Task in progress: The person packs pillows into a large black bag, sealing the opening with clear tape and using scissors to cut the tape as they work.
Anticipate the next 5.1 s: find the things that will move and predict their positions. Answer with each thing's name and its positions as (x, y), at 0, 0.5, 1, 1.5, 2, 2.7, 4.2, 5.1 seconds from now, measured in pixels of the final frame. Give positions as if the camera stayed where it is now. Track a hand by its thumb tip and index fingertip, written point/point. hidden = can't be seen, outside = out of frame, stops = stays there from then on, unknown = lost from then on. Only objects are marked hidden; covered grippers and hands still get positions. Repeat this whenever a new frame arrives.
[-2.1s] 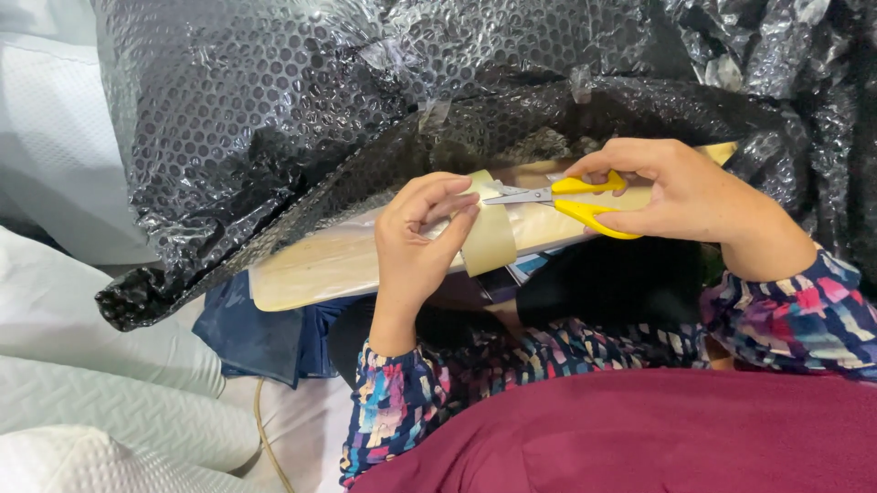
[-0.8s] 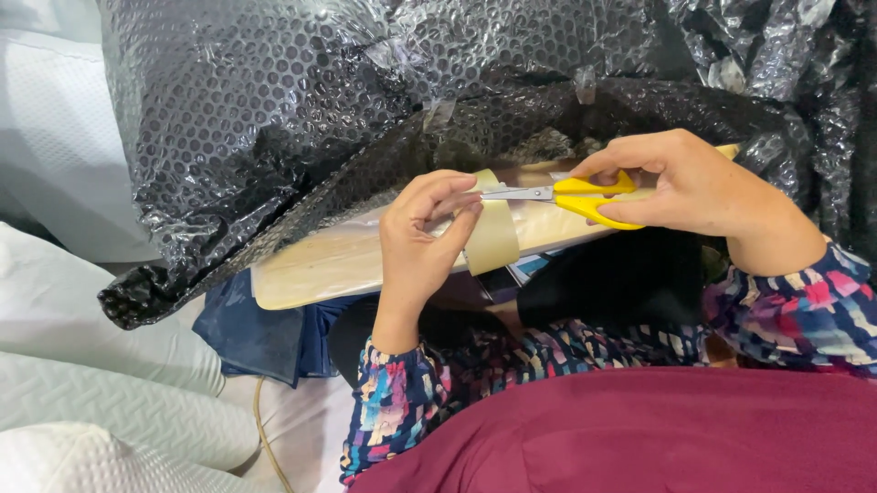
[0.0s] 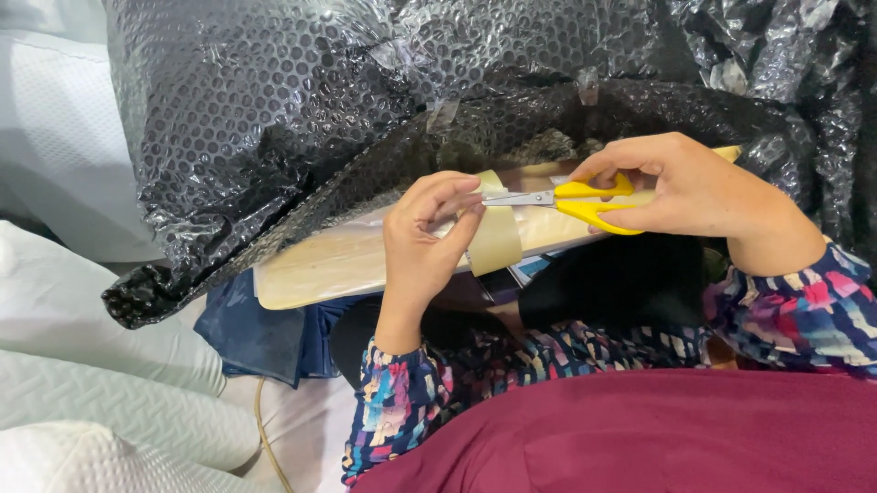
yellow-handled scissors: (567, 200) (566, 202) (555, 198) (544, 196) (544, 195) (541, 192) (561, 171) (607, 182)
roll of clear tape: (493, 226) (492, 227) (492, 227) (494, 227) (493, 227) (493, 227) (477, 207) (483, 214)
left hand: (477, 205)/(478, 187) (475, 204)/(475, 185) (474, 206)/(478, 188) (476, 204)/(480, 188) (476, 204)/(480, 187) (477, 205)/(477, 181) (478, 181)/(440, 132) (475, 189)/(449, 141)
right hand: (600, 215)/(571, 186) (597, 220)/(568, 181) (586, 215)/(560, 178) (577, 211)/(550, 177) (579, 208)/(548, 177) (573, 203)/(547, 181) (571, 201)/(570, 200) (540, 202)/(544, 198)

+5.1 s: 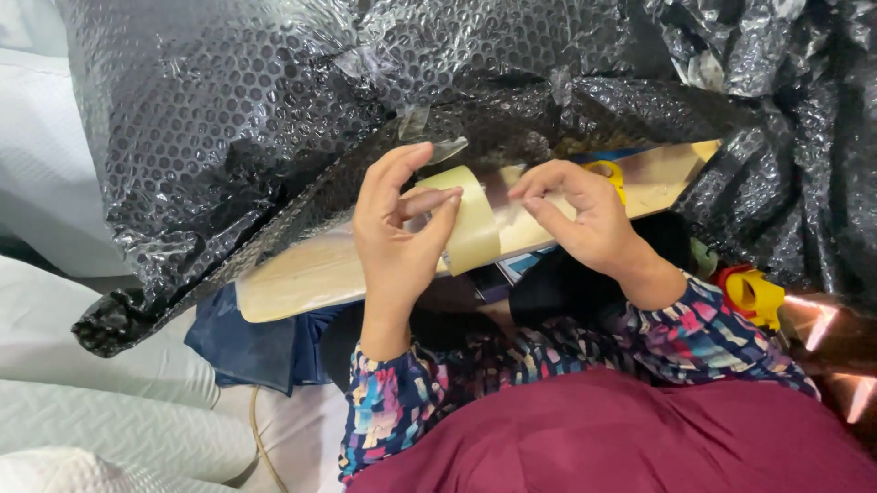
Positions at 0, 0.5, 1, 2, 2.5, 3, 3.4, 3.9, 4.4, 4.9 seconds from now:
roll of clear tape: (463, 219) (513, 213) (549, 203) (682, 25) (669, 30) (669, 30) (669, 30) hidden hidden hidden
cut strip of clear tape: (445, 148) (505, 133) (558, 114) (621, 91) (435, 205) (345, 212) (309, 225) (274, 238) (265, 243) (302, 250)
black bubble-wrap bag: (354, 103) (354, 103) (354, 103) (354, 103) (354, 103) (365, 103) (376, 96) (363, 100) (346, 103) (356, 95)
left hand: (452, 196)/(422, 149) (502, 182)/(485, 130) (557, 168)/(535, 106) (596, 139)/(600, 85) (433, 230)/(423, 195) (248, 233)/(219, 218) (244, 186)/(227, 190) (118, 312)/(39, 330) (114, 280)/(102, 269) (130, 263)/(158, 249)
right hand: (520, 204)/(523, 201) (520, 176)/(530, 160) (563, 234)/(581, 139) (710, 6)/outside (442, 185)/(448, 148) (344, 205)/(334, 190) (297, 257)/(265, 228) (282, 237)/(239, 200) (272, 243)/(235, 200) (298, 239)/(254, 209)

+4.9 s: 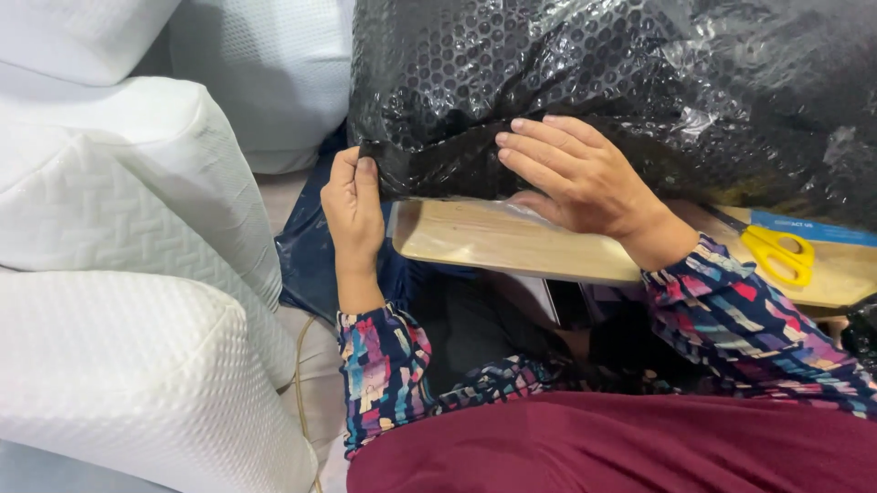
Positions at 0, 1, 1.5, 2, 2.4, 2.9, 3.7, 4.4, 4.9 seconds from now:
cut strip of clear tape: (511, 205) (488, 171) (435, 150) (371, 125) (372, 123) (373, 122) (378, 126) (382, 129) (389, 122)
black bubble-wrap bag: (610, 85) (617, 86) (608, 90) (597, 96) (590, 95) (590, 94) (590, 95) (592, 99) (597, 101)
left hand: (358, 157)/(375, 154) (365, 134)/(370, 148) (366, 141)/(359, 149) (365, 143)/(375, 130) (383, 148)/(370, 126) (383, 150)/(369, 124) (382, 150)/(371, 126) (390, 144)/(371, 126) (392, 144)/(374, 126)
right hand: (505, 194)/(495, 151) (499, 172)/(490, 149) (443, 136)/(436, 140) (397, 110)/(391, 118) (382, 104)/(396, 125) (397, 121)/(407, 142) (402, 191)/(391, 124) (403, 194)/(400, 144) (388, 100)/(381, 68)

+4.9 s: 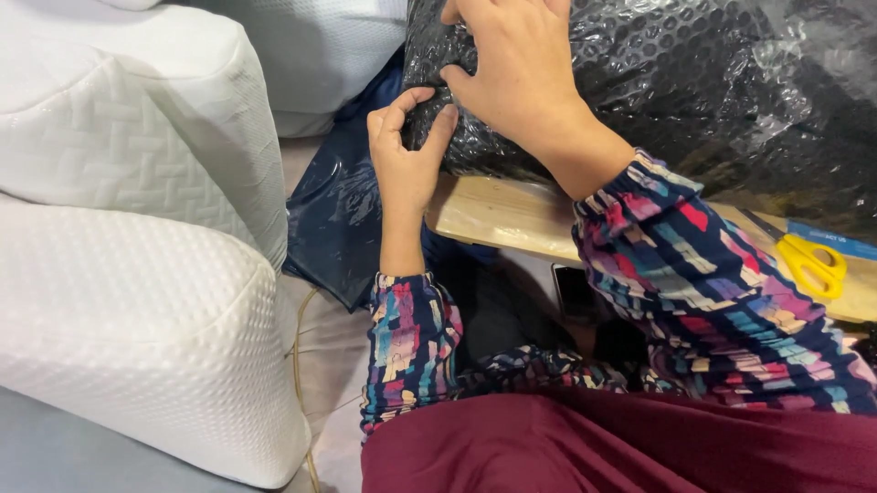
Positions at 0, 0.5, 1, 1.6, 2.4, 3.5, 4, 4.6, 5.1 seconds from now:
black bubble-wrap bag: (655, 93) (660, 87) (658, 88) (656, 88) (664, 93) (665, 78) (672, 66) (657, 80) (670, 80)
left hand: (451, 112)/(432, 91) (449, 113)/(433, 93) (431, 117)/(431, 93) (432, 118)/(431, 92) (419, 120)/(422, 98) (424, 119)/(429, 94) (421, 120)/(429, 93) (425, 118)/(430, 93) (393, 125)/(370, 88)
right hand: (453, 64)/(457, 27) (469, 133)/(472, 116) (469, 114)/(470, 111) (481, 80)/(482, 98) (504, 66)/(471, 63) (462, 64)/(466, 81) (449, 83)/(448, 89) (473, 102)/(488, 123) (484, 77)/(483, 78)

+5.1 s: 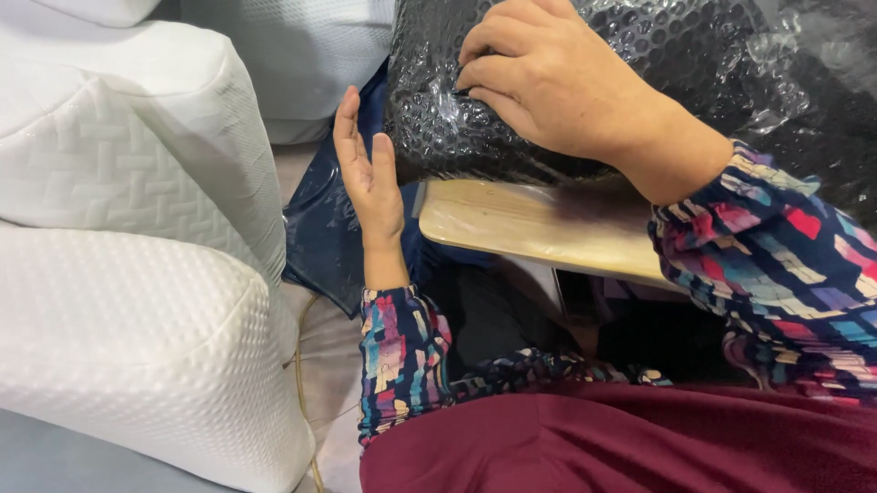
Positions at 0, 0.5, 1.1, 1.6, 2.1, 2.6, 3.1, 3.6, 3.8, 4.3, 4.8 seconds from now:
black bubble-wrap bag: (665, 75) (653, 83) (662, 69) (667, 66) (666, 66) (661, 85) (661, 85) (675, 65) (674, 69) (659, 67) (645, 62)
left hand: (381, 134)/(356, 97) (405, 109)/(413, 116) (405, 111)/(413, 122) (404, 109)/(413, 122) (404, 110)/(413, 122) (393, 145)/(382, 106) (524, 157)/(495, 94) (635, 136)/(632, 101) (629, 125)/(613, 111) (655, 151)/(673, 98) (598, 125)/(597, 60)
right hand: (470, 83)/(469, 85) (450, 67)/(438, 71) (452, 71)/(454, 92) (451, 70)/(445, 92) (444, 68)/(452, 85) (520, 116)/(515, 114) (621, 216)/(625, 183) (656, 128)/(672, 114) (654, 116)/(663, 114) (792, 199)/(821, 178) outside

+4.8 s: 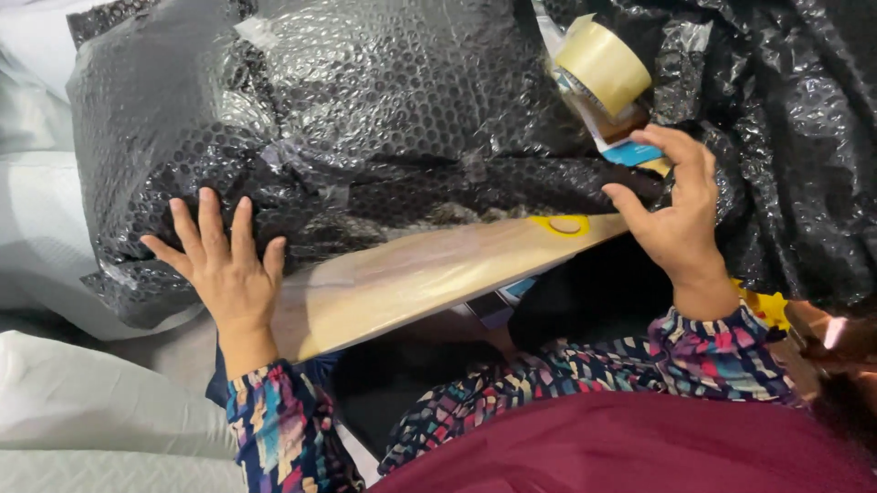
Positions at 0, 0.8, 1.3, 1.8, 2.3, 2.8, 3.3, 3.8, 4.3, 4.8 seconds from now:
roll of clear tape: (602, 68) (584, 92) (522, 206) (383, 298) (382, 310) (381, 311) (384, 310) (377, 313) stops
black bubble-wrap bag: (336, 137) (333, 155) stops
left hand: (283, 235)/(248, 192) (364, 244)/(328, 202) (480, 289)/(435, 218) (413, 308)/(373, 268) (419, 322)/(379, 281) (400, 309)/(380, 288) (400, 303)/(379, 278) (392, 297)/(377, 276) (375, 290)/(378, 277) (372, 288)/(382, 277)
right hand: (607, 182)/(644, 137) (589, 118)/(590, 71) (554, 266)/(591, 205) (434, 318)/(439, 265) (399, 300)/(399, 301) (388, 288)/(391, 291) (378, 264)/(392, 273) (369, 277)/(382, 283) (374, 269)/(368, 268) (369, 288)/(381, 287)

